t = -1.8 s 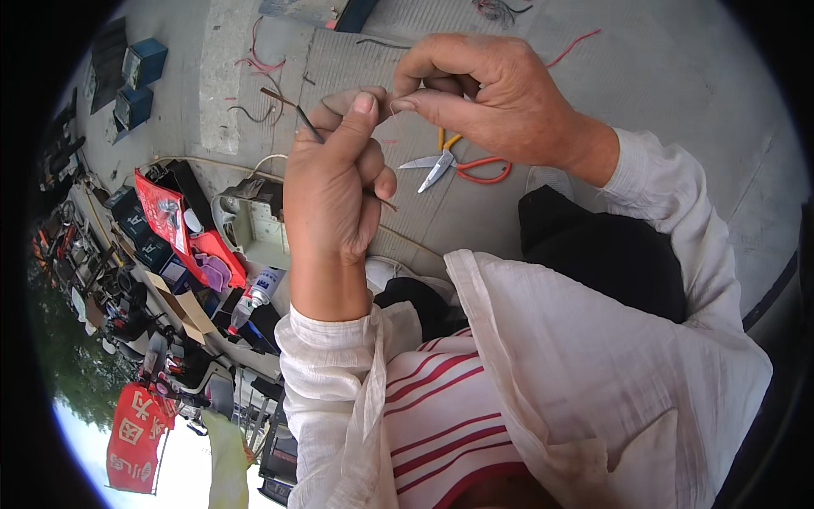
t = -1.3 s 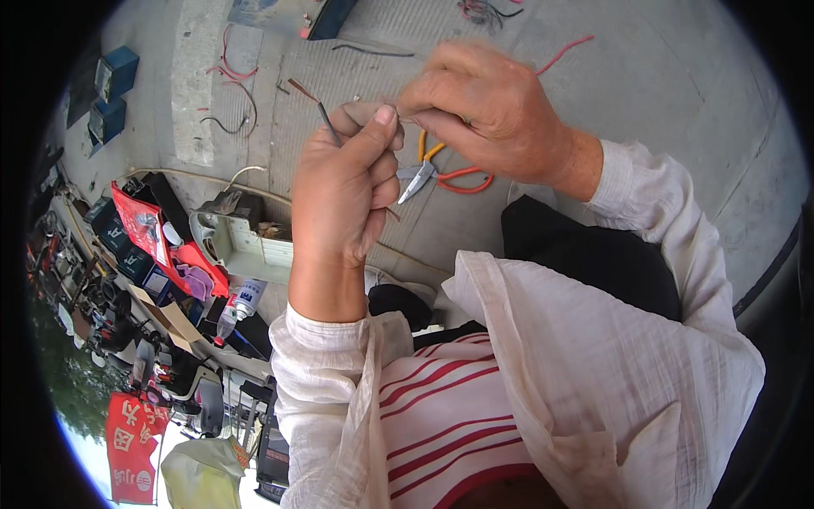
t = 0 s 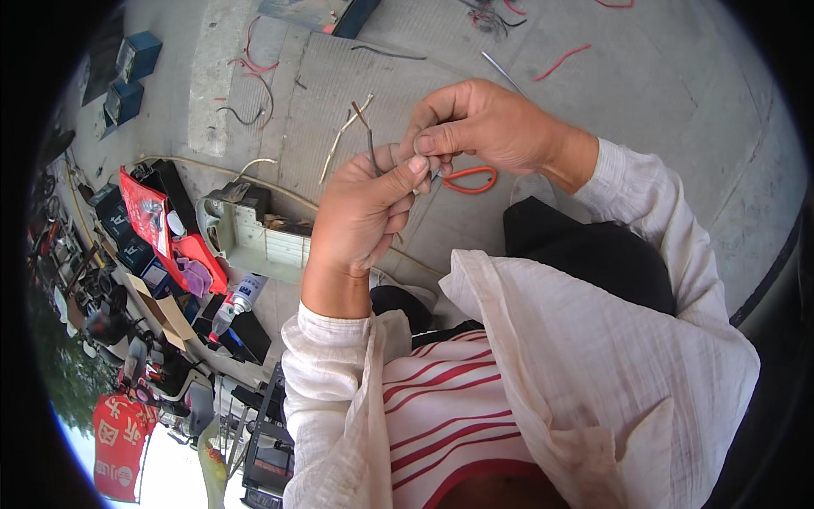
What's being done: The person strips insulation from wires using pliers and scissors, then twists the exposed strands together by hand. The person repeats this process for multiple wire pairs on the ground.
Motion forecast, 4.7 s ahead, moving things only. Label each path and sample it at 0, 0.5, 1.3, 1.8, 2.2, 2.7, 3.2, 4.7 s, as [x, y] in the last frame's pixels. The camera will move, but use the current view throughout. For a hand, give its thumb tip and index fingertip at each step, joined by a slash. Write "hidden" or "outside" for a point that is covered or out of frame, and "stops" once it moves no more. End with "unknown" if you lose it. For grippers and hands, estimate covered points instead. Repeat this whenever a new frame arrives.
short black wire with bare copper ends: [373, 157] [294, 174] [106, 218] [122, 229] [119, 242] [121, 226] [191, 168] [134, 213]
left hand: [418, 152]/[426, 165] [349, 153]/[362, 164] [95, 207]/[106, 203] [104, 222]/[106, 197] [101, 235]/[105, 212] [106, 212]/[123, 198] [214, 155]/[237, 167] [132, 198]/[147, 204]
right hand: [417, 144]/[412, 152] [320, 141]/[356, 147] [156, 185]/[176, 177] [126, 292]/[87, 210] [121, 264]/[128, 239] [228, 134]/[235, 99] [79, 247]/[58, 192] [115, 202]/[115, 173]

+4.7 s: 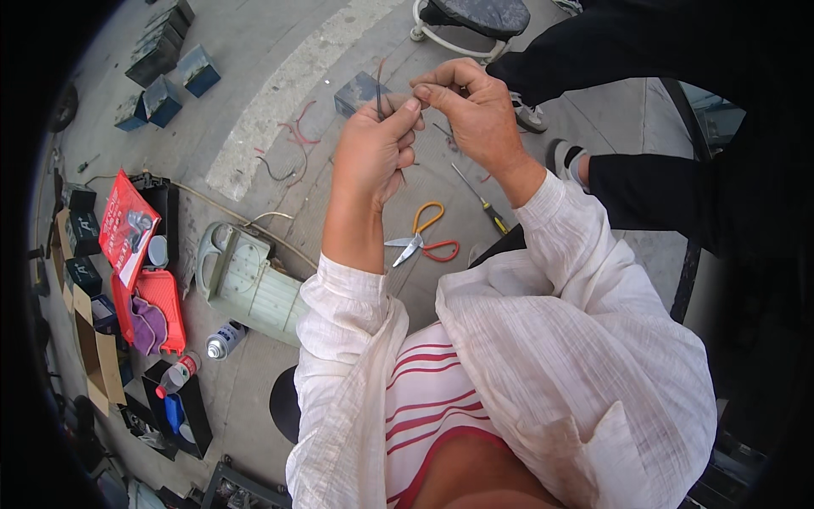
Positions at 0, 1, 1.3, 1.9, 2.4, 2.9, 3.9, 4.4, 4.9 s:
short black wire with bare copper ends: [379, 107] [395, 105] [406, 107] [403, 111] [356, 100] [371, 102] [375, 101] [398, 103] [325, 116]
left hand: [414, 99]/[417, 107] [414, 102]/[422, 105] [423, 106]/[421, 118] [409, 111]/[411, 121] [384, 89]/[390, 97] [400, 97]/[403, 104] [403, 106]/[408, 110] [417, 105]/[417, 114] [347, 107]/[354, 111]
right hand: [422, 92]/[418, 86] [428, 98]/[426, 79] [436, 89]/[438, 82] [481, 45]/[485, 46] [414, 101]/[414, 96] [419, 93]/[419, 89] [409, 108]/[396, 75] [425, 87]/[425, 79] [488, 43]/[490, 41]

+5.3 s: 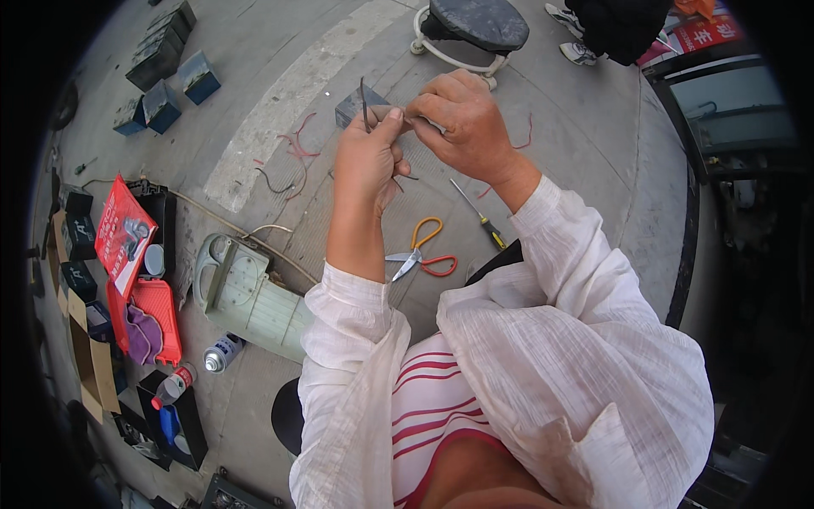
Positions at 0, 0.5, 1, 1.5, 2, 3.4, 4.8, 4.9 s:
short black wire with bare copper ends: [365, 115] [377, 119] [377, 115] [399, 120] [389, 125] [386, 114] [372, 116] [374, 115]
left hand: [395, 106]/[401, 116] [403, 118]/[406, 122] [403, 118]/[408, 119] [417, 121]/[415, 127] [394, 123]/[399, 129] [408, 115]/[411, 124] [403, 107]/[408, 115] [405, 109]/[409, 117]
right hand: [422, 117]/[421, 112] [421, 111]/[419, 98] [409, 126]/[397, 84] [426, 106]/[427, 96] [479, 60]/[487, 58] [424, 113]/[418, 77] [421, 108]/[422, 102] [421, 108]/[422, 102]

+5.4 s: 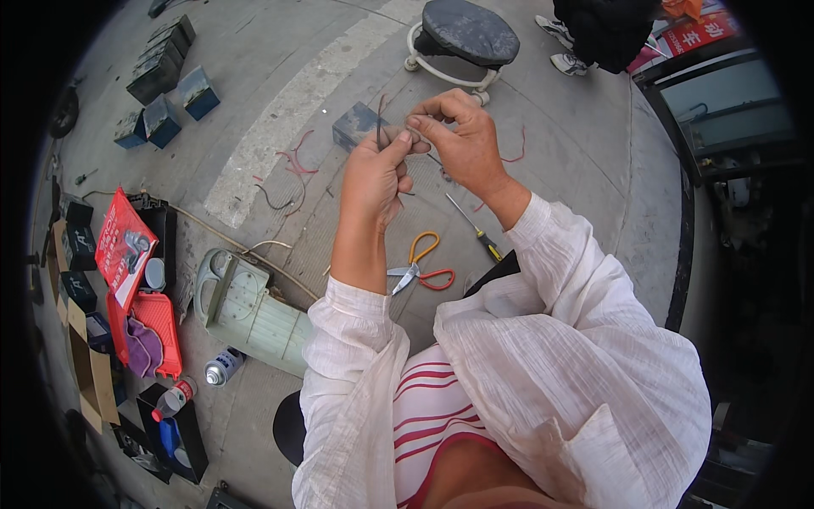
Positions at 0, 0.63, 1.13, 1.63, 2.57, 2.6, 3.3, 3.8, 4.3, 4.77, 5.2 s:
short black wire with bare copper ends: [379, 135] [389, 137] [387, 135] [390, 136] [334, 131] [343, 129] [381, 134] [379, 132] [401, 136] [330, 149] [367, 134]
left hand: [407, 130]/[411, 136] [416, 138]/[418, 148] [410, 133]/[417, 135] [410, 133]/[415, 140] [351, 128]/[359, 130] [364, 123]/[372, 128] [406, 132]/[409, 136] [402, 130]/[407, 136] [414, 136]/[414, 145] [343, 144]/[350, 146] [390, 125]/[398, 134]
right hand: [415, 122]/[416, 116] [417, 123]/[412, 127] [410, 137]/[413, 80] [423, 129]/[420, 105] [446, 113]/[446, 109] [437, 120]/[436, 115] [421, 125]/[419, 114] [415, 134]/[405, 101] [425, 121]/[428, 114] [484, 77]/[488, 75] [413, 131]/[416, 125]

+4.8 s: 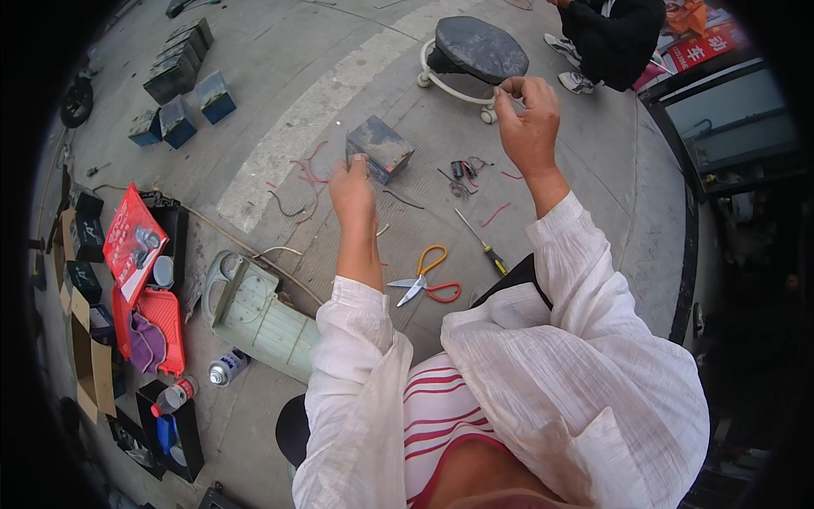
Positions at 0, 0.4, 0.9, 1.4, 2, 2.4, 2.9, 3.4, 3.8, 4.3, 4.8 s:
short black wire with bare copper ends: [348, 158] [386, 145] [394, 147] [398, 148] [398, 146] [400, 146] [413, 148] [411, 150] [355, 144] [395, 148] [402, 147]
left hand: [361, 154]/[368, 157] [408, 138]/[416, 146] [416, 143]/[420, 149] [420, 147]/[425, 151] [413, 146]/[411, 151] [414, 146]/[411, 152] [425, 149]/[418, 157] [414, 149]/[409, 156] [371, 136]/[377, 140] [413, 145]/[419, 150] [416, 147]/[414, 151]
right hand: [498, 96]/[501, 94] [430, 144]/[433, 138] [433, 141]/[435, 136] [432, 141]/[436, 136] [432, 143]/[427, 109] [434, 142]/[427, 109] [441, 132]/[447, 127] [472, 103]/[479, 103] [447, 134]/[450, 129] [432, 142]/[434, 138] [433, 141]/[430, 106]

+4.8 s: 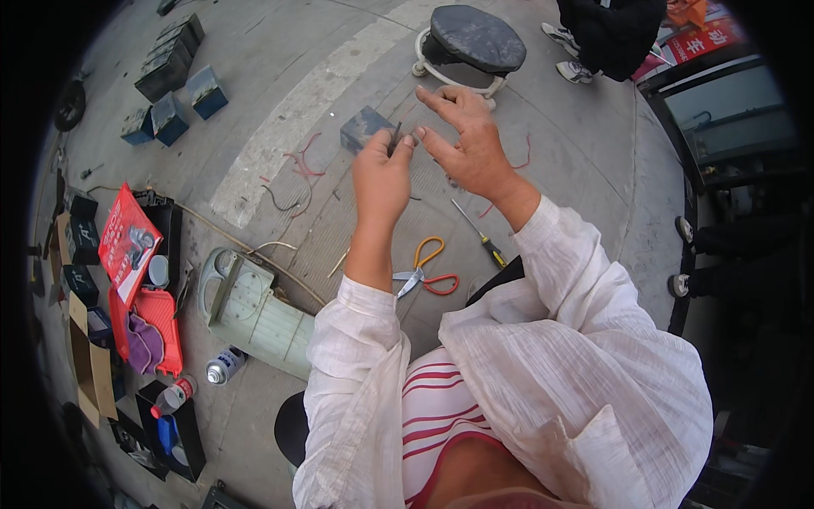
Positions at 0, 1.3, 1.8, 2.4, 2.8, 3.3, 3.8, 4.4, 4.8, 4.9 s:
short black wire with bare copper ends: [394, 139] [394, 140] [397, 140] [357, 146] [386, 141] [395, 138] [399, 138] [357, 143] [383, 139] [386, 139]
left hand: [408, 138]/[407, 142] [408, 136]/[405, 145] [411, 139]/[406, 145] [372, 138]/[374, 143] [405, 136]/[412, 140] [410, 137]/[408, 147] [412, 137]/[404, 148] [374, 135]/[383, 139] [401, 137]/[408, 142] [404, 138]/[410, 145]
right hand: [426, 131]/[423, 95] [423, 134]/[422, 99] [427, 133]/[428, 114] [489, 87]/[493, 86] [428, 139]/[428, 134] [432, 124]/[432, 100] [430, 129]/[429, 111] [463, 106]/[464, 104] [422, 136]/[420, 132] [423, 134]/[421, 130]

